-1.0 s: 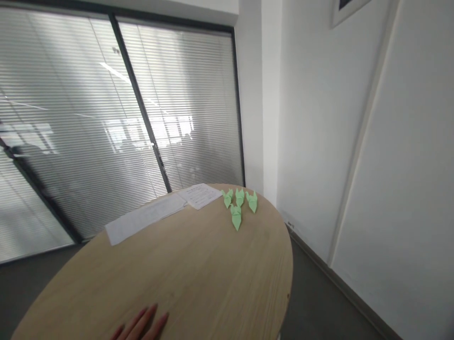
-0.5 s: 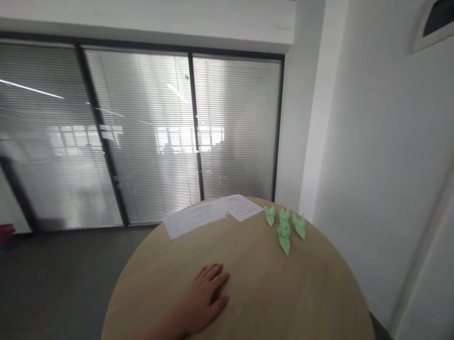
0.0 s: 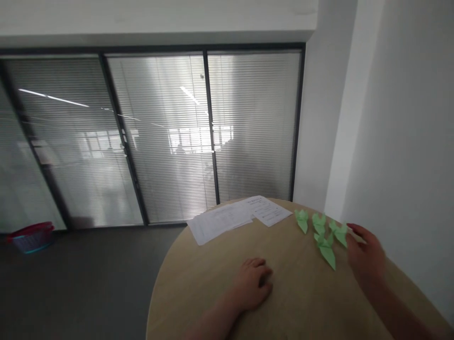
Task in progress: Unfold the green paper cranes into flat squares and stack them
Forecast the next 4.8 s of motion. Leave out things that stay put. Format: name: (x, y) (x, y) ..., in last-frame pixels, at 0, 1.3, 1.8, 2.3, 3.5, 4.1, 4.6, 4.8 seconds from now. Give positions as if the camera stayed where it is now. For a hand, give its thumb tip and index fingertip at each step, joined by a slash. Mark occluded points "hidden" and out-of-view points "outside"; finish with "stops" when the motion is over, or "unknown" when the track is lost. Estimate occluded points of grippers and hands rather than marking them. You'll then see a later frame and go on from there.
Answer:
green paper crane: (326, 251) (326, 251) (326, 251) (324, 246) (300, 253) (274, 280) stops

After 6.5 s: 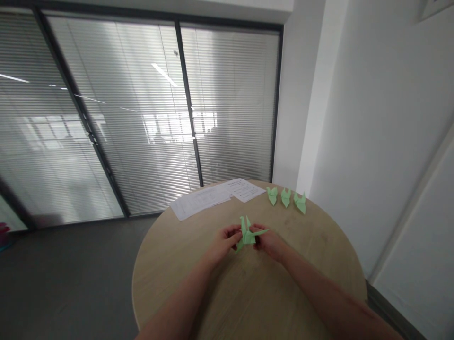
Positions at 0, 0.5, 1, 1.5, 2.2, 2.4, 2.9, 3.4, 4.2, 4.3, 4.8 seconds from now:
green paper crane: (248, 235) (247, 236) (246, 239) (245, 241) (248, 225) (245, 233) (240, 225) (245, 224) (244, 222) (244, 222) (243, 226)
left hand: (245, 235)/(247, 232) (245, 234)/(249, 232) (244, 240)/(247, 228) (240, 243)/(246, 236) (239, 233)/(240, 223) (245, 237)/(244, 228) (243, 230)/(235, 215) (240, 232)/(238, 225) (239, 231)/(236, 226) (239, 231)/(235, 223) (243, 229)/(242, 234)
right hand: (248, 228)/(249, 234) (248, 228)/(249, 234) (247, 230)/(248, 236) (246, 230)/(246, 238) (253, 221)/(252, 227) (249, 225)/(248, 230) (244, 236)/(243, 222) (244, 234)/(244, 228) (246, 233)/(246, 219) (246, 233)/(248, 214) (247, 232)/(249, 213)

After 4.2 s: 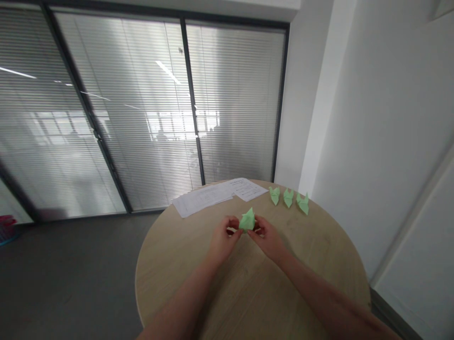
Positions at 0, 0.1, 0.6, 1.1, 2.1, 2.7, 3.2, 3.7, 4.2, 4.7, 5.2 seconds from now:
green paper crane: (247, 221) (247, 221) (245, 225) (248, 226) (247, 226) (244, 226) (242, 227) (242, 225) (245, 225) (242, 227) (246, 235)
left hand: (241, 230)/(238, 224) (242, 229)/(238, 221) (245, 228)/(244, 233) (249, 233)/(248, 233) (245, 231)/(240, 228) (243, 232)/(241, 221) (243, 233)/(241, 220) (242, 231)/(240, 222) (245, 231)/(245, 231) (241, 234)/(241, 227) (248, 232)/(246, 230)
right hand: (248, 231)/(248, 218) (249, 232)/(250, 213) (249, 230)/(252, 212) (249, 234)/(248, 232) (250, 230)/(249, 226) (247, 229)/(245, 219) (245, 233)/(246, 229) unknown

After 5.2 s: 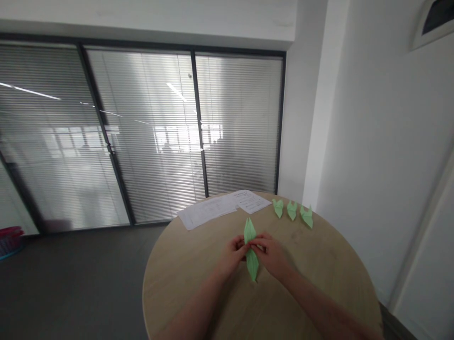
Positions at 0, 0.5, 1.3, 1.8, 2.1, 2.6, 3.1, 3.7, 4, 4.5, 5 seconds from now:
left hand: (253, 244)/(252, 242) (251, 243)/(250, 237) (252, 247)/(249, 236) (249, 240)/(241, 230) (248, 238)/(245, 233) (247, 236)/(249, 238) (252, 244)/(249, 245) (251, 243)/(244, 245) (249, 239)/(241, 240) (254, 254)/(252, 237) (250, 244)/(250, 239)
right hand: (253, 246)/(248, 244) (252, 244)/(251, 234) (250, 246)/(255, 244) (250, 245)/(248, 236) (251, 244)/(248, 238) (253, 243)/(250, 236) (252, 244)/(252, 240) (250, 247)/(251, 245) (252, 246)/(255, 245) (256, 240)/(255, 239) (253, 246)/(258, 221)

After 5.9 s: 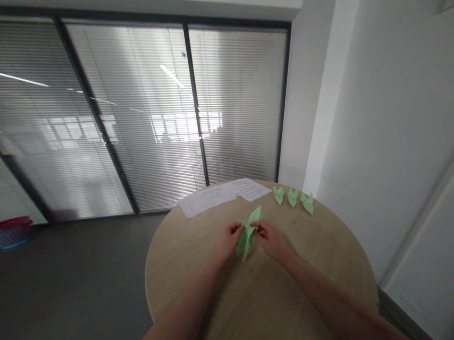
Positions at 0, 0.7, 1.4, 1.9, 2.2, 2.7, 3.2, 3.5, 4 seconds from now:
green paper crane: (249, 231) (249, 233) (248, 230) (248, 228) (249, 228) (255, 228) (260, 228) (255, 231) (248, 231)
left hand: (247, 226)/(246, 230) (247, 227)/(245, 234) (245, 223)/(243, 232) (244, 222)/(241, 230) (244, 223)/(241, 229) (253, 235)/(247, 236) (254, 240)/(253, 243) (252, 234)/(247, 233) (247, 228)/(244, 224)
right hand: (255, 234)/(250, 227) (257, 238)/(255, 234) (256, 228)/(255, 229) (254, 226)/(258, 225) (255, 226)/(254, 220) (255, 233)/(253, 226) (256, 232)/(255, 229) (257, 233)/(253, 225) (254, 234)/(248, 225)

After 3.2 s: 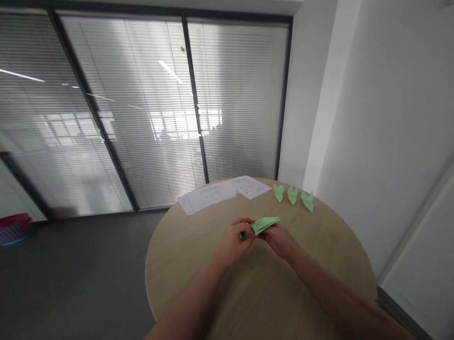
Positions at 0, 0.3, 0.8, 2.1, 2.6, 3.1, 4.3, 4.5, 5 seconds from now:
green paper crane: (260, 226) (255, 229) (248, 229) (249, 228) (251, 230) (255, 230) (248, 224) stops
left hand: (254, 237)/(253, 240) (252, 232)/(247, 230) (247, 225)/(243, 221) (244, 221)/(240, 218) (240, 229)/(249, 221) (241, 223)/(246, 223) (243, 225)/(242, 229) (237, 222)/(237, 227) (235, 223)/(235, 227)
right hand: (256, 229)/(254, 226) (257, 231)/(253, 222) (254, 231)/(248, 222) (254, 224)/(256, 224) (254, 223)/(253, 216) (253, 232)/(250, 227) (255, 221)/(251, 226) (257, 219)/(255, 227) (263, 217)/(258, 217)

